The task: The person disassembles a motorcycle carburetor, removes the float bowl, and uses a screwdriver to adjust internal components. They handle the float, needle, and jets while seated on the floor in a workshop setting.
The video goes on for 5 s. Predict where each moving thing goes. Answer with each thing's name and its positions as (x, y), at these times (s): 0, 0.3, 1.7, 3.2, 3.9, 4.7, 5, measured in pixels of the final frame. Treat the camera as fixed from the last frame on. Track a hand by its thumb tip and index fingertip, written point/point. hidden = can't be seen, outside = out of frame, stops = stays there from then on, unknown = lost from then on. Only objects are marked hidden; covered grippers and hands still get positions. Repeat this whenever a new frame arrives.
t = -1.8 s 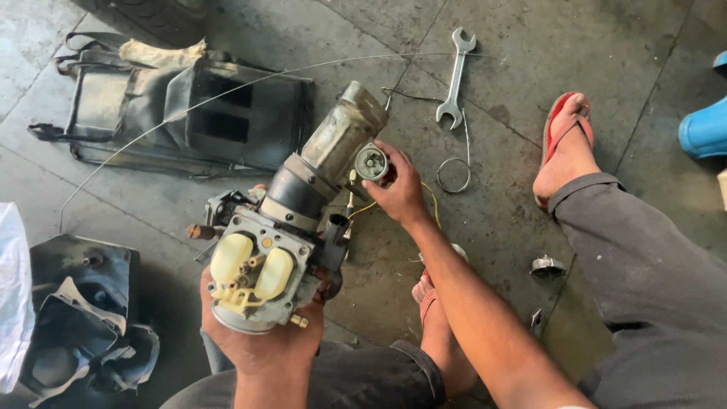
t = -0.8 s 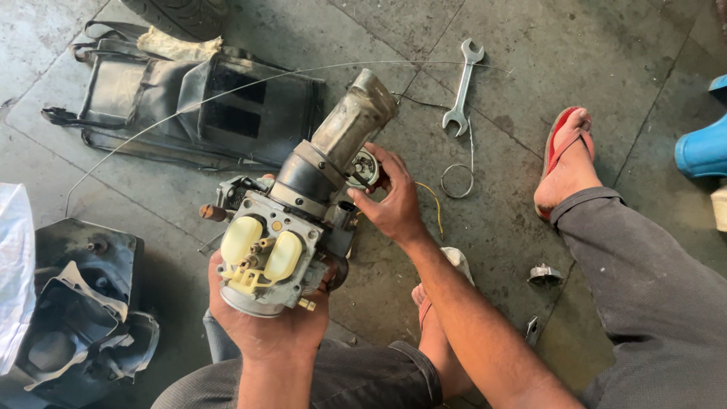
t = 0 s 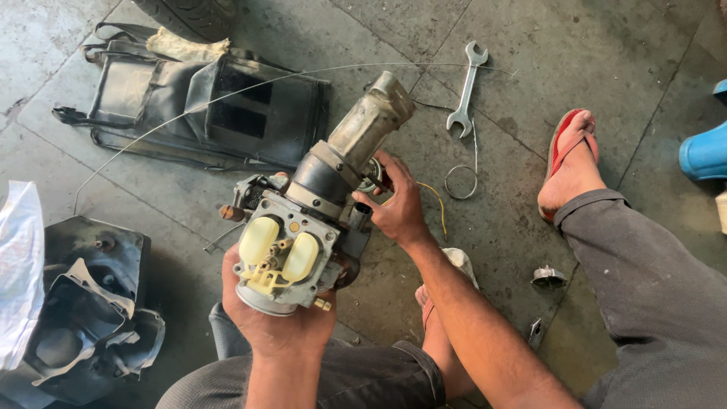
carburetor with cream floats and intake pipe: (312, 204) (317, 205) (277, 207) (309, 202) (305, 195) (305, 193) (302, 189)
small round metal cap: (370, 176) (374, 178) (394, 188) (389, 183) stops
left hand: (244, 242)/(272, 213) (247, 242)/(277, 220) (212, 258)/(253, 223) (234, 243)/(280, 192) (232, 239)/(271, 209) (229, 233)/(260, 207) (229, 230)/(261, 206)
right hand: (356, 194)/(370, 150) (360, 194)/(373, 154) (398, 184)/(391, 173) (418, 184)/(412, 169) (410, 186)/(397, 166) (397, 181)/(383, 169) (388, 173)/(375, 164)

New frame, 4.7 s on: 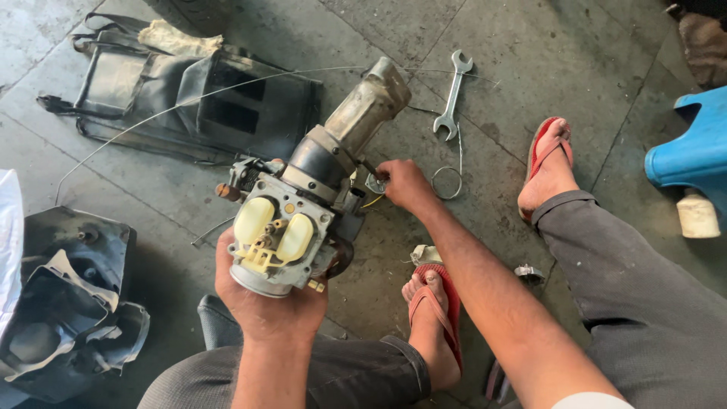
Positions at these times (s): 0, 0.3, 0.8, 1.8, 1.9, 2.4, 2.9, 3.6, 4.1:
carburetor with cream floats and intake pipe: (309, 187) (307, 183) (311, 182) (432, 252) (447, 255) (456, 269) (459, 264) (462, 263) (473, 256)
thin metal float pin: hidden hidden hidden outside (500, 402) (476, 385) (479, 378) (484, 381) hidden
left hand: (235, 224)/(266, 200) (235, 221)/(267, 199) (236, 220)/(266, 200) (367, 281)/(376, 230) (380, 292)/(385, 241) (399, 309)/(413, 264) (402, 305)/(411, 256) (407, 301)/(418, 259) (413, 288)/(424, 253)
right hand: (389, 183)/(377, 171) (381, 175)/(369, 165) (375, 178)/(371, 168) outside (511, 406)/(521, 400) (503, 395)/(519, 381) (505, 389)/(526, 378) (509, 391)/(532, 379) (527, 372)/(542, 366)

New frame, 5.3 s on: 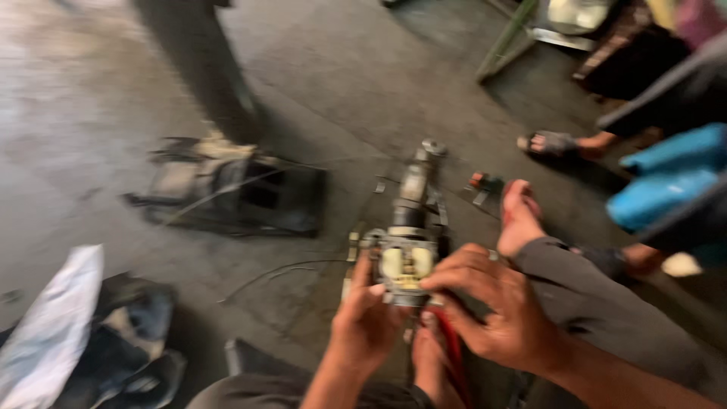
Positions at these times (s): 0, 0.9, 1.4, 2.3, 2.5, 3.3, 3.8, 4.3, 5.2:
thin metal float pin: hidden (410, 286) (414, 286) (420, 288) (422, 290) (422, 286) (421, 284) (424, 288) (431, 289)
left hand: (377, 287)/(382, 241) (390, 279)/(381, 236) (388, 278)/(368, 233) (388, 281)/(365, 232) (391, 283)/(365, 230) (388, 281)/(366, 229) (385, 282)/(370, 230) (393, 288)/(369, 231) (399, 290)/(379, 233)
right hand: (439, 299)/(435, 285) (443, 302)/(419, 285) (442, 300)/(424, 283) (431, 288)/(440, 275) (434, 287)/(441, 277) (435, 290)/(439, 277) (429, 291)/(433, 276) (430, 295)/(436, 280) (436, 292)/(444, 283)

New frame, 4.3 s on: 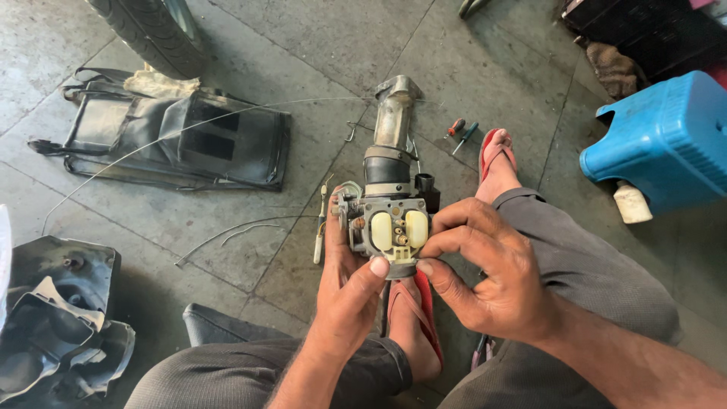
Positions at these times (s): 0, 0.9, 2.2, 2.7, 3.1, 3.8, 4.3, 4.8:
left hand: (377, 261)/(346, 191) (384, 263)/(358, 193) (388, 264)/(365, 196) (379, 265)/(363, 194) (393, 265)/(309, 170) (376, 280)/(339, 180) (380, 282)/(338, 181) (381, 281)/(333, 179)
right hand: (421, 267)/(428, 250) (427, 263)/(437, 253) (434, 265)/(441, 258) (436, 266)/(443, 253) (463, 225)/(462, 208) (457, 254)/(437, 249) stops

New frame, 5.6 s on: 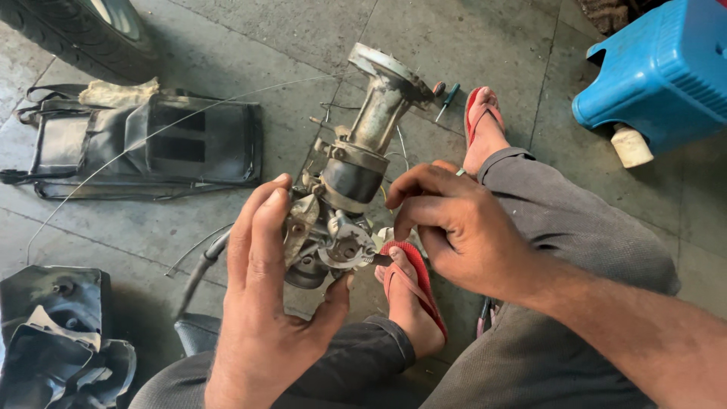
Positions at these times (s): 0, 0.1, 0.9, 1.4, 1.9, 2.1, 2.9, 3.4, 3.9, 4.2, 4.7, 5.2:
carburetor with cream floats and intake pipe: (344, 193) (343, 192) (362, 205) (360, 183) (323, 212) (300, 221) (230, 229) (224, 213) (233, 184) (230, 192) (224, 188) (211, 214)
small round metal cap: (330, 176) (330, 176) (330, 176) (330, 176) (330, 176) (330, 176) (330, 176) (323, 170) (317, 164) (327, 169) (341, 171) (350, 183)
left hand: (339, 282)/(273, 187) (339, 283)/(269, 188) (347, 293)/(295, 186) (248, 250)/(197, 200) (231, 219)/(293, 183) (208, 208)/(276, 174) (133, 224)/(187, 182) (145, 198)/(184, 160) (136, 175)/(180, 142) (131, 181)/(175, 145) (135, 178)/(173, 147) (127, 204)/(171, 162)
right hand: (425, 227)/(403, 235) (423, 229)/(399, 235) (424, 192)/(394, 160) (400, 209)/(401, 136) (351, 244)/(348, 227) (341, 267)/(336, 224) (402, 146)/(394, 132) (329, 181)/(319, 166) (316, 173)/(322, 151) (331, 149)/(321, 163) (351, 138)/(326, 153) (350, 164)/(348, 166)

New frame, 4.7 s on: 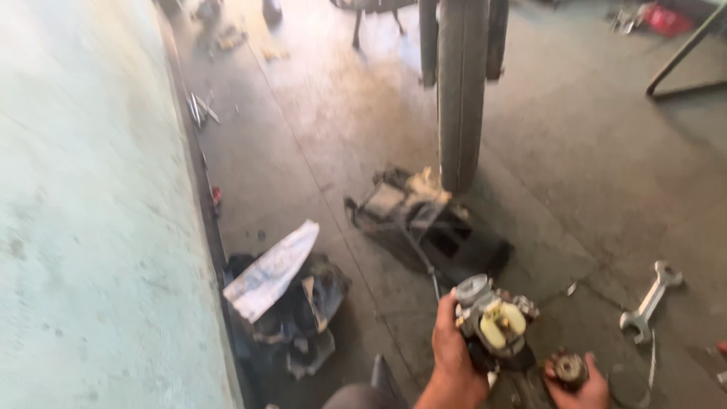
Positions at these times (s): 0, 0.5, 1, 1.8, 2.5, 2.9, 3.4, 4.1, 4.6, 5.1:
carburetor with cream floats and intake pipe: (502, 335) (488, 350) (497, 356) (494, 358) (447, 316) (424, 295) (448, 335) (484, 353) (498, 374) (522, 394)
small round metal cap: (569, 368) (577, 389) (553, 369) (557, 385) stops
left hand: (451, 290)/(485, 286) (447, 307)/(484, 298) (453, 308)/(490, 300) (448, 312)/(484, 301) (402, 289)/(438, 277) (384, 275)/(413, 252) (423, 313)/(456, 310) (434, 315)/(471, 307) (447, 318)/(496, 323) (467, 331)/(518, 342)
right hand: (591, 341)/(555, 337) (579, 366)/(573, 365) (548, 354)/(557, 356) (559, 360)/(558, 353) (552, 375)/(550, 371) (563, 365)/(562, 361) outside outside outside outside

